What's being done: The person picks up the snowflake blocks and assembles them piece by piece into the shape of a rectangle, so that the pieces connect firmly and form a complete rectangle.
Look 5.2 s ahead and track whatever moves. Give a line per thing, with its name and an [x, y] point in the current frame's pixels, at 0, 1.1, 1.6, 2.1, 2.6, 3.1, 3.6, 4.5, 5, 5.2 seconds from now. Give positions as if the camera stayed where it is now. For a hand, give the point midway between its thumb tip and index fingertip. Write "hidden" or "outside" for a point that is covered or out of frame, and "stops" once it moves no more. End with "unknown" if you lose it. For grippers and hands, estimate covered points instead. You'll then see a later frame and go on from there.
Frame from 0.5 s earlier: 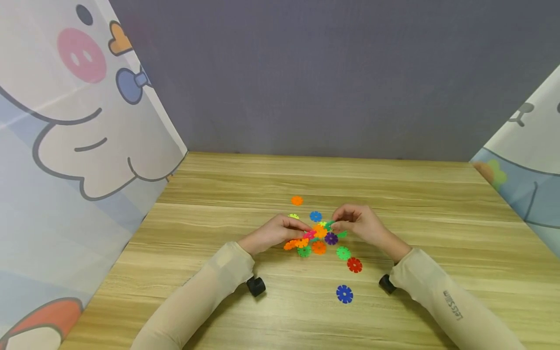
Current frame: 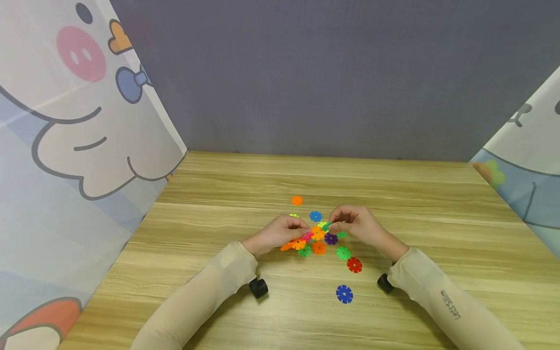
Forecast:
light green snowflake block: [341, 234] [341, 234] [341, 234] [341, 234] [341, 234] [340, 231] [340, 230] [342, 231] [337, 225] [335, 221]
right hand: [330, 228] [330, 226] [329, 224] [331, 220] [340, 227] [343, 235] [341, 236] [345, 236] [341, 225] [339, 220]

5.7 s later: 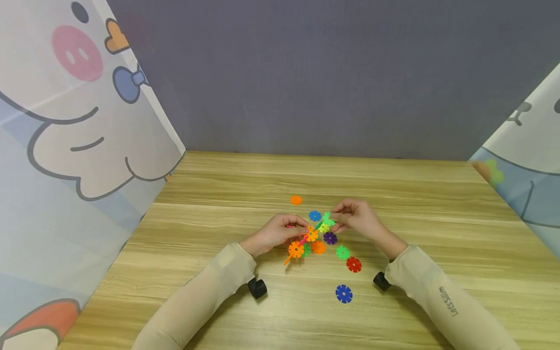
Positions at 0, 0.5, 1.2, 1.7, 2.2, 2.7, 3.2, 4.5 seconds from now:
light green snowflake block: [328, 220] [326, 222] [325, 225] [325, 225] [326, 220] [321, 222] [317, 219] [308, 217]
right hand: [333, 218] [331, 220] [328, 224] [328, 223] [329, 217] [324, 218] [322, 217] [330, 221]

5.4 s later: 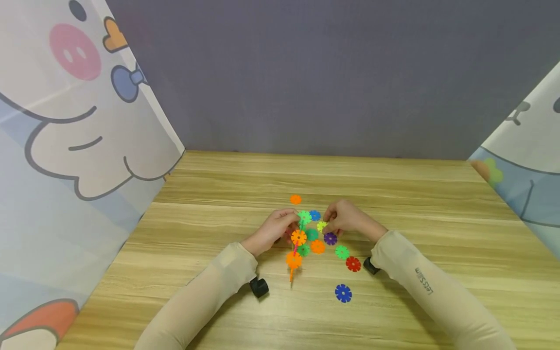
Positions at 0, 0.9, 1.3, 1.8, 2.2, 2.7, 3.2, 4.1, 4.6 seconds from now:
orange and pink snowflake block chain: [297, 247] [300, 247] [301, 247] [302, 245] [304, 244] [305, 244] [308, 242] [315, 247] [313, 249]
yellow snowflake block: [322, 227] [325, 224] [325, 217] [323, 211] [321, 212] [318, 213] [319, 212] [315, 215] [312, 217]
right hand: [325, 231] [330, 228] [330, 221] [329, 215] [325, 215] [322, 216] stops

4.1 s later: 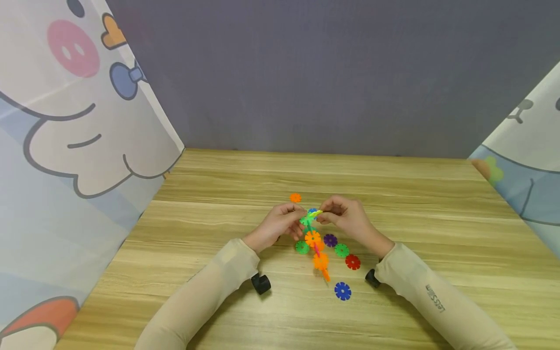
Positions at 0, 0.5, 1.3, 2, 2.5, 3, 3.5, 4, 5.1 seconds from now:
purple snowflake block: [330, 240] [330, 240] [330, 240] [329, 239] [331, 241] [330, 234] [329, 221] [325, 215] [320, 214]
right hand: [320, 216] [321, 218] [330, 232] [332, 244] [334, 247] [333, 235] [333, 222] [330, 216] [325, 214]

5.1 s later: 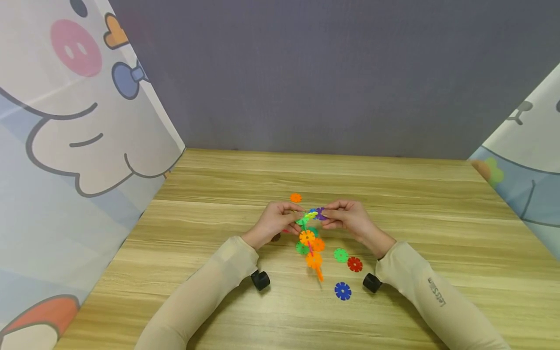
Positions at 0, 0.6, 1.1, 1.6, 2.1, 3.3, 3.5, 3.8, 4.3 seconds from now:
purple snowflake block: [321, 214] [320, 211] [317, 211] [314, 211] [310, 208] [312, 209] stops
light green snowflake block: [340, 255] [340, 255] [340, 255] [340, 255] [340, 255] [339, 254] [340, 254] [341, 254] [338, 232]
right hand: [326, 214] [324, 211] [324, 211] [331, 221] [338, 242] [343, 260] [344, 260] [345, 258] [340, 235]

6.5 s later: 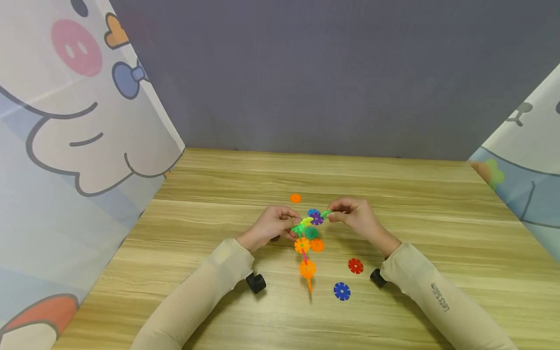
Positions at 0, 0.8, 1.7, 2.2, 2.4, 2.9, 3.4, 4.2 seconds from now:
orange and pink snowflake block chain: [304, 251] [300, 252] [299, 252] [297, 256] [300, 254] [307, 251] [311, 251] [319, 252]
left hand: [301, 225] [301, 226] [306, 218] [309, 223] [309, 221] [311, 218] [312, 214] [309, 221]

